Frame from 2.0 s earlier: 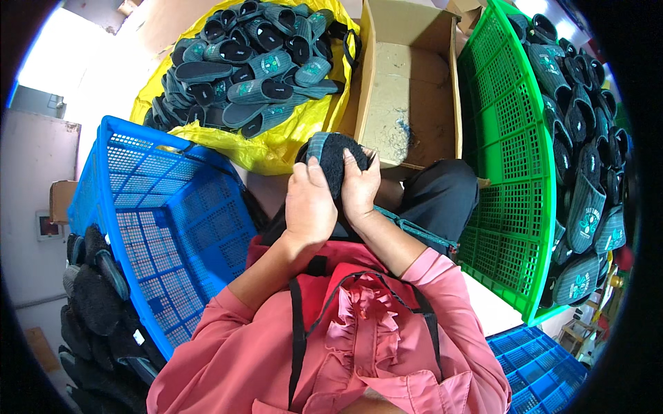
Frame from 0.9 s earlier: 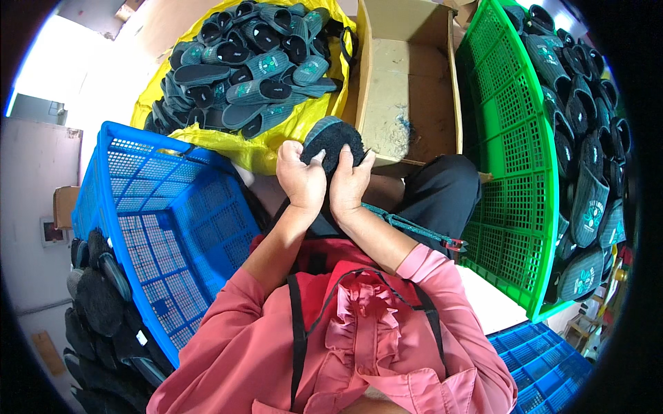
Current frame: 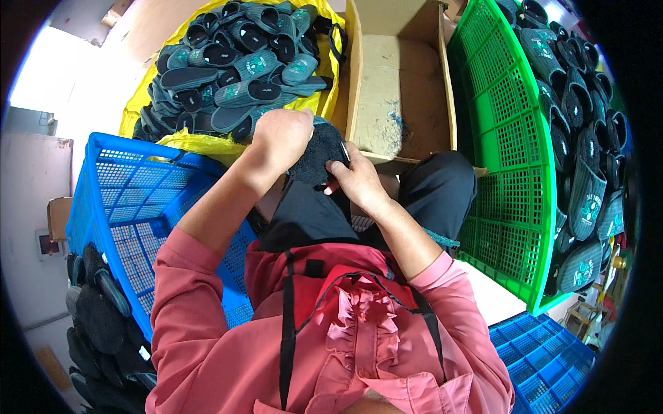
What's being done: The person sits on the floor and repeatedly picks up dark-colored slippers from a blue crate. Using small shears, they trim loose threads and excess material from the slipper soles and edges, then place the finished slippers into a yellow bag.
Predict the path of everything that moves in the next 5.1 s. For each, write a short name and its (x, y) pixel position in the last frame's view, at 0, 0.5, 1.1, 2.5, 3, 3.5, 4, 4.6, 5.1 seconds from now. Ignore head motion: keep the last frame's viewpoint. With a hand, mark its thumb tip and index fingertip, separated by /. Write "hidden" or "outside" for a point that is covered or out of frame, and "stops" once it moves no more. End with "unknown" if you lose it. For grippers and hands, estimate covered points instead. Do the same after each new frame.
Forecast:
grey-green slipper with crest: (314, 153) (324, 158) (324, 164) (310, 146) (310, 145) (311, 141) (310, 129) (304, 160) (321, 180)
small thread shears: (345, 153) (358, 150) (373, 147) (340, 135) (348, 133) (349, 139) (355, 147) (364, 159) (389, 149)
left hand: (303, 128)/(298, 124) (314, 135)/(312, 129) (312, 143)/(314, 136) (313, 148)/(310, 148) (316, 157)/(317, 149) (320, 169)/(321, 154) (329, 141)/(326, 136) (320, 152)/(326, 130) (337, 175)/(347, 153)
right hand: (330, 162)/(331, 153) (330, 155)/(337, 150) (345, 152)/(342, 155) (330, 147)/(334, 147) (336, 141)/(339, 140) (335, 147)/(336, 146) (334, 148)/(332, 144) (328, 159)/(347, 152) (363, 134)/(369, 154)

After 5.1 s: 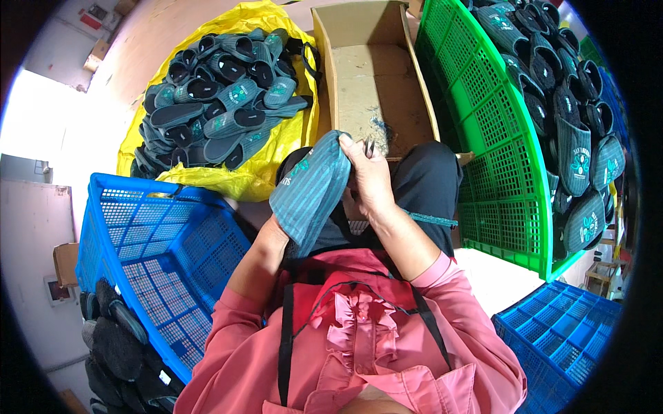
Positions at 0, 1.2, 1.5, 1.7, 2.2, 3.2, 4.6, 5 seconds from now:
grey-green slipper with crest: (312, 189) (320, 226) (347, 222) (347, 224) (347, 226) (345, 220) (346, 206) (340, 205)
small thread shears: (369, 149) (378, 187) (381, 189) (384, 191) (376, 191) hidden hidden hidden
left hand: (326, 183)/(333, 161) (283, 202)/(282, 192) (345, 206)/(334, 195) (346, 205)/(338, 201) (347, 191)/(337, 200) (349, 228)/(331, 194) (349, 178)/(341, 174) (340, 170)/(335, 169)
right hand: (342, 139)/(351, 157) (353, 209)/(352, 189) (352, 210)/(356, 196) (356, 210)/(358, 202) (352, 196)/(361, 205) (372, 165)/(360, 182) (362, 169)/(365, 185) (355, 163)/(354, 177)

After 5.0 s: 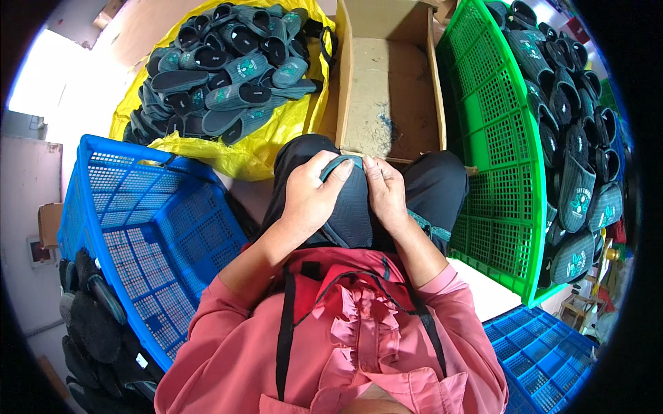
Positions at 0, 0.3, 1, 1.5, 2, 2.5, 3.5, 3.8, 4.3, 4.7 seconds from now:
grey-green slipper with crest: (345, 202) (344, 199) (337, 196) (344, 183) (349, 179) (321, 141) (192, 85) stops
grey-green slipper with crest: (287, 73) (287, 73) (287, 73) (287, 73) (287, 73) (287, 73) (287, 76) (290, 60) (311, 80) (338, 192)
small thread shears: hidden hidden (388, 186) (384, 188) (410, 176) (435, 165) (490, 185) (481, 183) (431, 148) hidden
left hand: (349, 166)/(344, 163) (321, 161)/(321, 157) (279, 148)/(296, 144) (351, 171)/(292, 125) (357, 201)/(290, 134) (257, 132)/(262, 121) (287, 90)/(289, 79) (286, 77)/(280, 67) (287, 101)/(280, 81) (322, 162)/(320, 136)
right hand: (365, 160)/(360, 173) (385, 154)/(371, 172) (370, 187)/(362, 188) (363, 189)/(369, 187) (374, 186)/(364, 192) (426, 153)/(419, 151) (482, 175)/(483, 169) (474, 172)/(475, 164) (405, 145)/(403, 135) (348, 194)/(358, 153)

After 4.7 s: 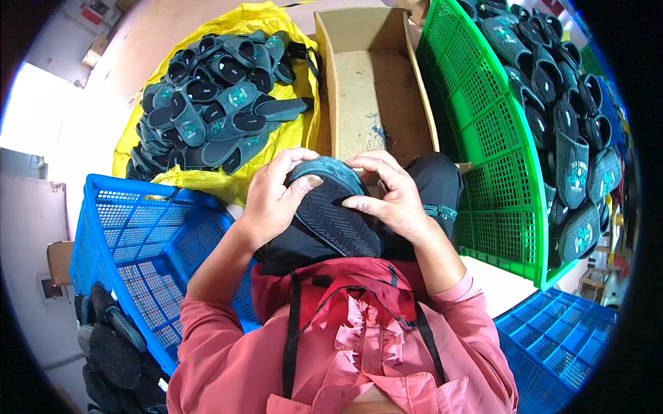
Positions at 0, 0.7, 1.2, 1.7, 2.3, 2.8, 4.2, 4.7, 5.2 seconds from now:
grey-green slipper with crest: (334, 207) (340, 227) (343, 223) (346, 222) (340, 222) (339, 221) hidden (240, 101) (240, 101)
left hand: (317, 181)/(312, 157) (326, 192)/(331, 187) (318, 170)/(324, 185) (341, 193)/(343, 181) (339, 209)/(339, 188) (341, 207)/(340, 186) (236, 191)/(221, 173) (134, 291)/(108, 288) (126, 286)/(116, 288)
right hand: (345, 208)/(349, 168) (342, 213)/(348, 204) (350, 193)/(354, 200) (359, 192)/(358, 189) (346, 222)/(356, 196) (345, 217)/(352, 197) (409, 177)/(400, 167) (399, 162)/(390, 156) (402, 163)/(393, 157)

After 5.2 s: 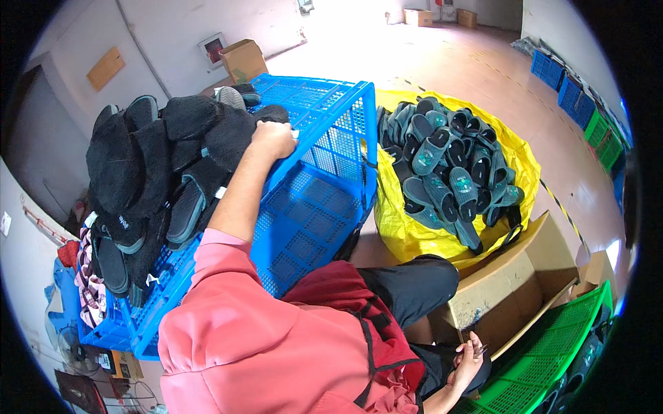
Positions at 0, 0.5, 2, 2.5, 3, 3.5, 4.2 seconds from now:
black fuzzy inside-out slipper: (271, 116) (271, 111) (442, 307) (439, 312) (448, 354) (451, 338) (453, 333)
small thread shears: (477, 352) (478, 352) (459, 333) (455, 338) (456, 376) (459, 364) (456, 363)
open cardboard box: (508, 290) (508, 290) (508, 290) (508, 290) (510, 292) (507, 288) (517, 302)
left hand: (295, 141)/(286, 131) (285, 127)/(284, 110) (408, 291)/(432, 278) (455, 270)/(463, 267) (450, 309)/(457, 306) (442, 293)/(440, 290) (475, 298)/(480, 297)
right hand: (471, 341)/(472, 332) (471, 341)/(472, 333) (450, 320)/(453, 317) (449, 327)/(448, 326) (462, 371)/(461, 351) (463, 355)/(465, 345) (462, 348)/(463, 344)

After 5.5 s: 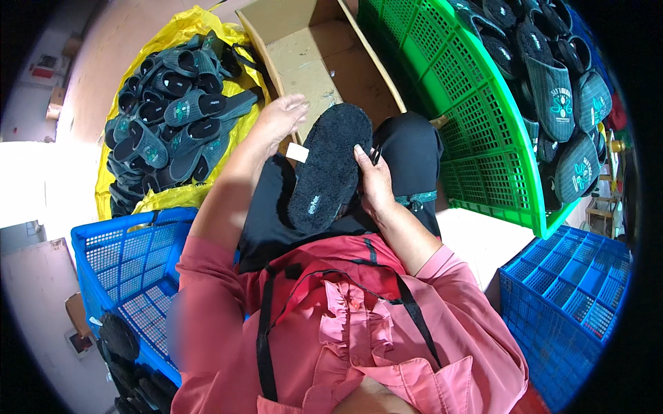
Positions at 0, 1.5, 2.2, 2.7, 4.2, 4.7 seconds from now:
black fuzzy inside-out slipper: (329, 169) (317, 174) (319, 172) hidden (320, 179) (322, 185)
small thread shears: (375, 155) (361, 171) (363, 165) hidden (364, 169) (354, 137)
left hand: (305, 104)/(305, 100) (321, 137)/(319, 113) (314, 92)/(312, 96) (320, 91)/(315, 92) (330, 141)/(323, 129) (335, 151)/(328, 138)
right hand: (358, 145)/(354, 150) (335, 176)/(337, 148) (337, 167)/(336, 147) unknown

